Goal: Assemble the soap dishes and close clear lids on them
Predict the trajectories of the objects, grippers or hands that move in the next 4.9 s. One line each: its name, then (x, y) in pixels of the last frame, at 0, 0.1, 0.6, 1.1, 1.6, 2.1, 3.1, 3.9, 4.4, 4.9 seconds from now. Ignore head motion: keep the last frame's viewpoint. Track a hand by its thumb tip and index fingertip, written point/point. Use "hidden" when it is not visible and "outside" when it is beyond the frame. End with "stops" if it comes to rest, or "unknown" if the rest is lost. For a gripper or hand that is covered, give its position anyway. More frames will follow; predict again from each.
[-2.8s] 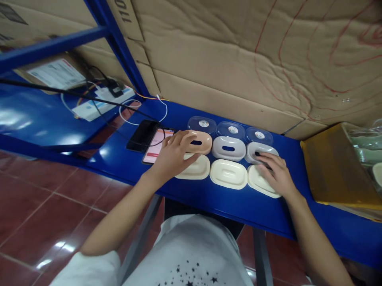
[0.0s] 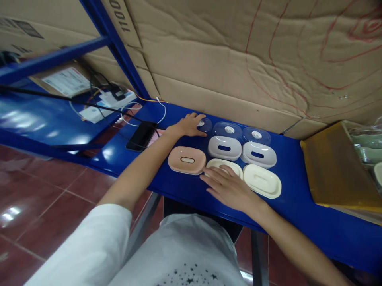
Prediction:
peach slotted soap tray: (187, 160) (187, 160) (187, 160) (189, 161) (190, 159) (191, 159) (193, 125) stops
gray slotted soap tray: (224, 148) (224, 148) (224, 148) (224, 148) (224, 148) (224, 148) (224, 148) (227, 169) stops
clear lid with sticker: (199, 124) (199, 123) (190, 156) (189, 157) (190, 156) (192, 156) (194, 121) stops
left hand: (205, 135)/(206, 115) (205, 135)/(204, 114) (196, 169)/(196, 145) (196, 170)/(196, 147) (198, 169)/(196, 146) (199, 169)/(198, 145) (217, 159)/(222, 141) (216, 180)/(222, 166) (212, 185)/(225, 162) (214, 182)/(224, 158)
right hand: (211, 187)/(202, 176) (204, 189)/(196, 175) (212, 184)/(207, 175) (212, 185)/(207, 177) (212, 185)/(207, 175) (213, 185)/(206, 175) (238, 160)/(233, 151) (244, 159)/(237, 151) (234, 161)/(229, 157) (234, 161)/(231, 158)

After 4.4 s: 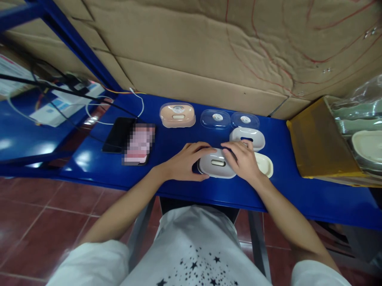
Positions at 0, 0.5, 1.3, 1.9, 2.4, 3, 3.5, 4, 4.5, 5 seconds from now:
clear lid with sticker: (216, 118) (216, 118) (216, 118) (216, 118) (217, 119) (213, 136) (216, 155) stops
left hand: (206, 177)/(217, 152) (208, 174)/(215, 148) (209, 184)/(217, 149) (207, 179)/(213, 147) (217, 132)/(221, 110) (215, 151)/(215, 125) (218, 171)/(220, 143) (203, 171)/(199, 138) (206, 171)/(202, 143) (205, 170)/(207, 149)
right hand: (225, 150)/(220, 146) (226, 150)/(222, 146) (225, 154)/(217, 151) (223, 152)/(218, 148) (220, 154)/(216, 145) (222, 170)/(224, 141) (225, 170)/(225, 143) (225, 169)/(225, 143) (228, 170)/(227, 147) (225, 170)/(224, 142)

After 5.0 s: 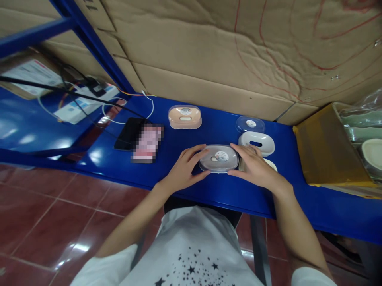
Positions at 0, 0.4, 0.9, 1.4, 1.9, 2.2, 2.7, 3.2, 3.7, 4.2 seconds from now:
gray slotted soap tray: (219, 160) (218, 159) (218, 159) (218, 157) (217, 155) (221, 149) (217, 118) stops
pale lavender slotted soap tray: (257, 144) (257, 144) (257, 144) (257, 144) (257, 144) (257, 144) (257, 144) (257, 144) (253, 144) (228, 148)
cream soap dish base: (267, 167) (267, 167) (267, 167) (267, 167) (267, 167) (267, 167) (256, 168) (229, 161) (231, 165) (223, 157)
clear lid with sticker: (220, 156) (219, 157) (219, 156) (219, 154) (218, 152) (222, 145) (218, 114) stops
left hand: (208, 171)/(211, 150) (207, 170)/(211, 151) (208, 170)/(211, 150) (208, 169)/(210, 149) (207, 165)/(210, 146) (212, 155)/(219, 145) (215, 135)/(221, 120) (217, 176)/(226, 149) (220, 174)/(228, 149) (216, 164)/(218, 139)
right hand: (228, 171)/(228, 144) (227, 171)/(228, 145) (227, 170)/(228, 145) (227, 169)/(228, 143) (225, 167)/(228, 139) (230, 158)/(235, 132) (249, 156)/(247, 159) (235, 161)/(226, 155) (251, 153)/(248, 149) (229, 159)/(225, 153)

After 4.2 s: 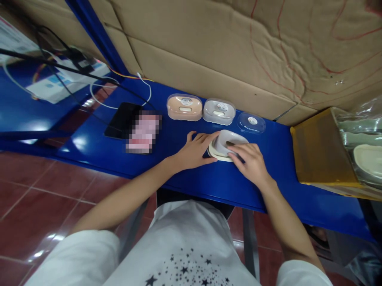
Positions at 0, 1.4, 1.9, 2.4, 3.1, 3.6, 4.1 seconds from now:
pale lavender slotted soap tray: (230, 144) (228, 150) (227, 151) (226, 148) (226, 149) (226, 149) (224, 147)
clear lid with sticker: (252, 122) (252, 122) (252, 122) (252, 122) (250, 123) (251, 132) (245, 133)
right hand: (230, 155)/(226, 149) (236, 164)/(237, 140) (235, 165)/(234, 142) (233, 163)/(232, 144) (250, 141)/(255, 127) (245, 145)/(257, 129) (246, 145)/(255, 126)

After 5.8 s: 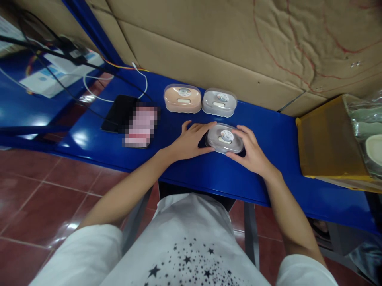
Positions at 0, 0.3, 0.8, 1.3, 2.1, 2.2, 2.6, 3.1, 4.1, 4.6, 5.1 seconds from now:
peach slotted soap tray: (183, 100) (183, 100) (183, 100) (182, 99) (196, 115) (196, 116) (195, 115) (195, 115) (197, 115) (198, 138) (191, 162)
pale lavender slotted soap tray: (225, 140) (225, 141) (229, 139) (250, 125) (266, 121) stops
clear lid with sticker: (183, 94) (183, 94) (183, 94) (182, 93) (196, 109) (196, 109) (194, 101) (190, 142) (202, 132) stops
clear lid with sticker: (226, 136) (225, 137) (230, 136) (252, 120) (268, 116) stops
left hand: (214, 149)/(216, 124) (215, 150)/(216, 125) (219, 149)/(219, 126) (207, 107)/(206, 87) (209, 126)/(218, 102) (203, 125)/(209, 99) (204, 123)/(204, 98) (198, 156)/(201, 134) (206, 125)/(207, 104) (203, 154)/(208, 126) (196, 175)/(202, 153)
right hand: (227, 155)/(231, 131) (226, 155)/(230, 130) (231, 154)/(237, 131) (253, 135)/(259, 120) (253, 132)/(264, 114) (246, 136)/(251, 117) (213, 148)/(207, 135) (221, 144)/(212, 135) (211, 145)/(208, 131) (214, 146)/(210, 135) (218, 144)/(212, 136)

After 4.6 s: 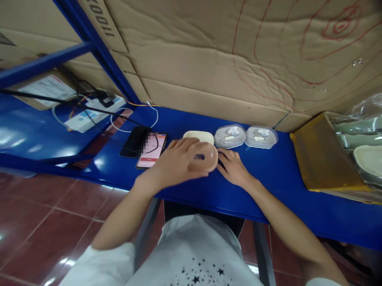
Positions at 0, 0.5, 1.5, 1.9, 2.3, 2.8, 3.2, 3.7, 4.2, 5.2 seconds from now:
peach slotted soap tray: (199, 158) (195, 180) (190, 170) stops
gray slotted soap tray: (230, 137) (230, 137) (231, 145) (234, 149) (234, 149) (234, 149) (229, 151) (229, 148) (232, 174) (231, 176)
left hand: (205, 172)/(208, 146) (200, 193)/(204, 171) (232, 149)/(232, 131) (231, 136)/(234, 119) (231, 136)/(233, 121) (231, 139)/(234, 131) (225, 160)/(238, 147) (227, 157)/(239, 143) (224, 188)/(236, 173) (233, 138)/(237, 125)
right hand: (215, 163)/(211, 153) (218, 162)/(213, 154) (232, 159)/(226, 157) (229, 161)/(224, 159) (227, 162)/(224, 160) (219, 175)/(220, 175) (228, 169)/(226, 164) (228, 168)/(226, 162) (251, 159)/(248, 160) (234, 160)/(231, 161)

